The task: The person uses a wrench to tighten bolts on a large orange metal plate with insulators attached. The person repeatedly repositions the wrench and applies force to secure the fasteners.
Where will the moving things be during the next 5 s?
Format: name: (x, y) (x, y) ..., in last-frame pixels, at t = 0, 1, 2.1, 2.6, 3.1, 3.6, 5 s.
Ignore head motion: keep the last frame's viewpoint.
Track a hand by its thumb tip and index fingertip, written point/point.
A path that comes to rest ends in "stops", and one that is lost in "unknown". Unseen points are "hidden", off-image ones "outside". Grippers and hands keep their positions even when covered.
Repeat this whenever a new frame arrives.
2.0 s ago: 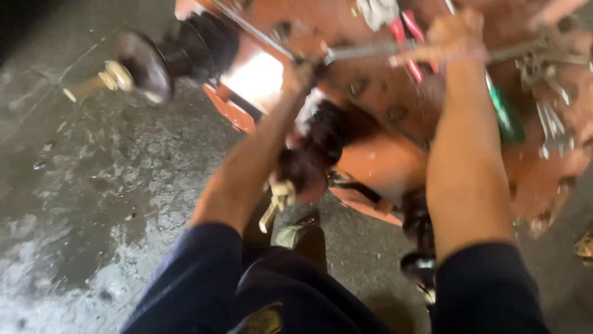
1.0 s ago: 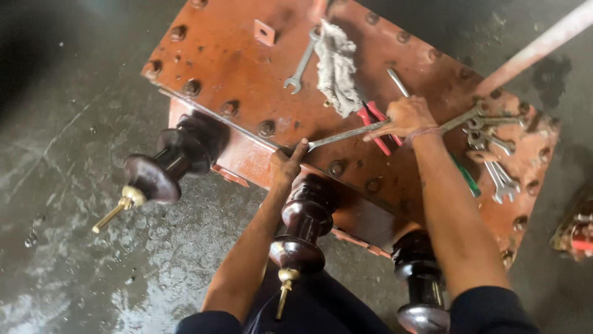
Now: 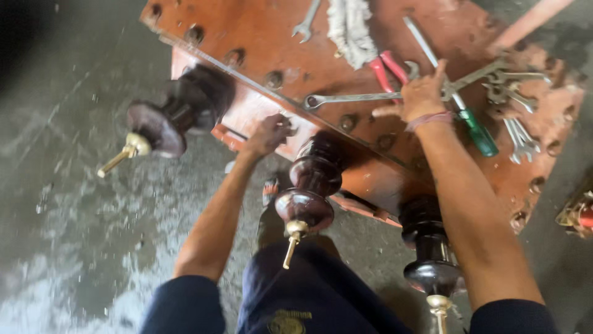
long steel ring wrench: (375, 97) (446, 174) (371, 151) (394, 109) (400, 105) (388, 140) (398, 108)
steel double open-ended spanner: (273, 132) (335, 163) (356, 164) (354, 165) (351, 166) (348, 164) (345, 159)
left hand: (293, 119)/(290, 122) (336, 132)/(340, 120) (341, 132)/(344, 122) (348, 120)/(345, 119) (342, 119)/(344, 120) (338, 118)/(340, 121) (337, 111)/(341, 125)
right hand: (374, 114)/(410, 85) (460, 178)/(454, 202) (391, 150)/(401, 171) (389, 114)/(409, 106) (371, 124)/(393, 127) (367, 119)/(388, 126) (364, 122)/(395, 119)

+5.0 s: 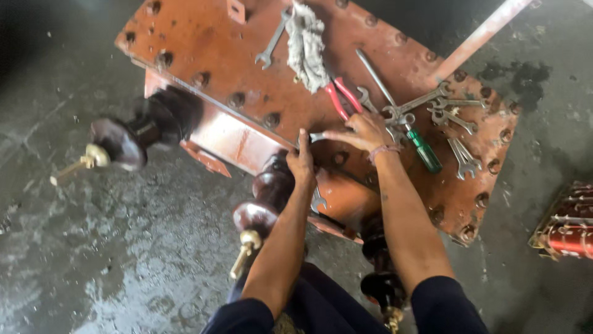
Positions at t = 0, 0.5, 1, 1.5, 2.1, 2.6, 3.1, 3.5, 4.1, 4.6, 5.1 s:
long steel ring wrench: (357, 129) (334, 172) (354, 139) (360, 129) (333, 170) (360, 133) (337, 177) (362, 132) (346, 178) (367, 132) (346, 168)
left hand: (302, 131)/(308, 145) (299, 132)/(310, 139) (300, 129)/(307, 137) (307, 133)/(308, 135) (295, 126)/(304, 142) (306, 133)/(308, 139) (300, 123)/(308, 131) (307, 131)/(308, 135) (303, 128)/(304, 132) (307, 128)/(305, 134) (301, 116)/(310, 127)
right hand: (327, 142)/(355, 139) (327, 161)/(342, 175) (337, 150)/(358, 149) (347, 131)/(371, 134) (326, 169)/(346, 186) (355, 136)/(381, 133) (343, 186)/(362, 193) (369, 132)/(398, 135) (356, 181)/(371, 192) (365, 131)/(395, 129) (353, 177)/(370, 190)

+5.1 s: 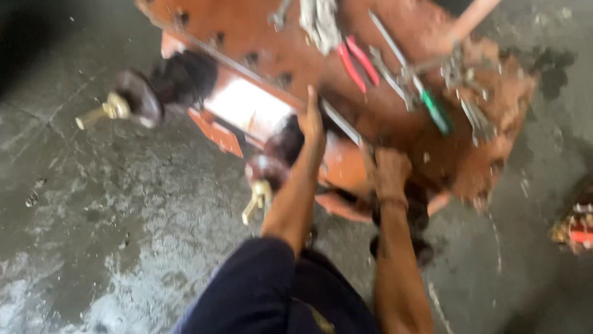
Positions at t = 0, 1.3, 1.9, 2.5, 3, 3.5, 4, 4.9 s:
long steel ring wrench: (357, 139) (367, 134) (372, 101) (373, 82) (373, 86) (373, 88) (364, 102) (405, 114)
left hand: (312, 84)/(321, 97) (314, 79)/(313, 88) (318, 106)/(318, 121) (314, 91)/(314, 97) (315, 92)/(319, 104) (309, 77)/(316, 79) (324, 139)/(305, 120) (346, 134)/(354, 141)
right hand: (363, 147)/(381, 163) (383, 131)/(392, 148) (383, 83)/(406, 88) (383, 63)/(408, 71) (390, 61)/(410, 68) (394, 64)/(411, 58) (341, 99)/(369, 108) (376, 126)/(407, 122)

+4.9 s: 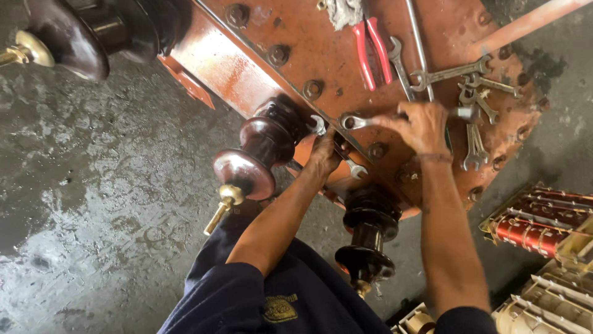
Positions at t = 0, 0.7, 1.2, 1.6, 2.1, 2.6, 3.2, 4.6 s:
long steel ring wrench: (408, 117) (389, 167) (392, 180) (397, 144) (356, 163) (382, 145) (392, 135) (391, 158)
steel double open-ended spanner: (338, 148) (326, 153) (320, 140) (323, 141) (321, 150) (318, 161) stops
left hand: (337, 119)/(344, 128) (332, 136)/(334, 142) (331, 124)/(337, 122) (333, 131)/(336, 127) (351, 109)/(345, 118) (348, 111)/(341, 116) (347, 112)/(338, 120) (326, 104)/(333, 122)
right hand: (373, 122)/(406, 125) (391, 159)/(381, 182) (396, 171)/(387, 193) (373, 133)/(392, 149) (363, 143)/(365, 161) (362, 136)/(375, 154) (364, 126)/(387, 142) (378, 142)/(389, 157)

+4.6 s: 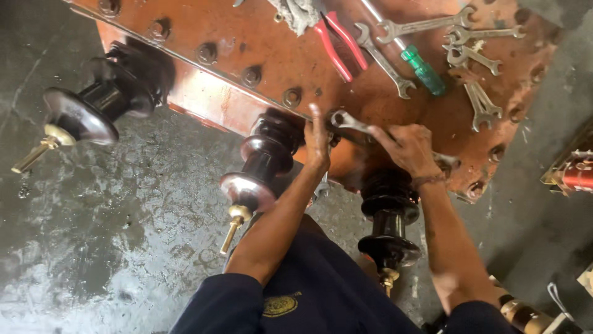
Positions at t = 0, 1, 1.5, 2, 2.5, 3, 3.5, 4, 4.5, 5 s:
long steel ring wrench: (394, 139) (392, 111) (397, 125) (402, 115) (382, 145) (380, 114) (358, 110) (355, 111) (366, 126) (378, 142)
steel double open-ended spanner: (323, 162) (330, 153) (329, 155) (328, 158) (334, 144) (313, 148) (297, 151) (289, 150) (310, 136) (317, 145)
left hand: (316, 105)/(330, 119) (342, 94)/(339, 94) (343, 104)/(338, 104) (341, 99)/(338, 104) (355, 79)/(353, 75) (322, 105)/(329, 101) (302, 97)/(308, 116) (295, 95)/(301, 112) (333, 78)/(335, 97) (343, 92)/(342, 107)
right hand: (376, 127)/(393, 138) (372, 129)/(409, 131) (381, 134)/(411, 138) (418, 127)/(444, 106) (384, 172)/(405, 170) (407, 125)/(421, 121) (387, 120)/(396, 109) (392, 113)/(397, 109) unknown

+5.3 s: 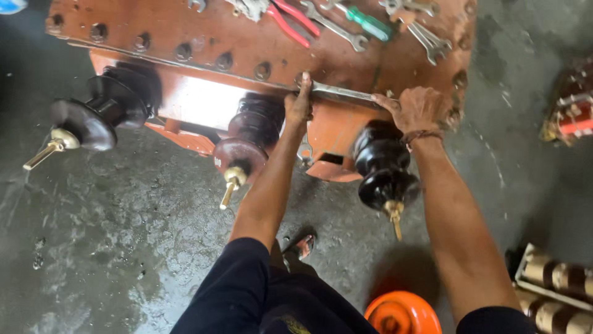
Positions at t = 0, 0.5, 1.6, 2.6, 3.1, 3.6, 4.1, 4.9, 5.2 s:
long steel ring wrench: (369, 97) (360, 64) (352, 76) (375, 87) (399, 75) (440, 110) (478, 216) (399, 80) (393, 92)
steel double open-ended spanner: (304, 128) (303, 132) hidden (354, 143) (354, 142) (350, 158) (333, 144) (332, 145) (347, 149)
left hand: (308, 69)/(307, 93) (304, 77)/(307, 97) (299, 66)/(301, 88) (344, 119)/(346, 117) (349, 116)/(345, 117) (345, 127)/(346, 129) (341, 122)/(340, 116) (331, 122)/(335, 118) (336, 126)/(336, 121)
right hand: (371, 99)/(405, 108) (362, 62)/(403, 53) (356, 72)/(384, 76) (371, 82)/(398, 93) (396, 79)/(415, 67) (442, 127)/(436, 148) (483, 222)/(470, 240) (382, 92)/(410, 88) (371, 97)/(404, 98)

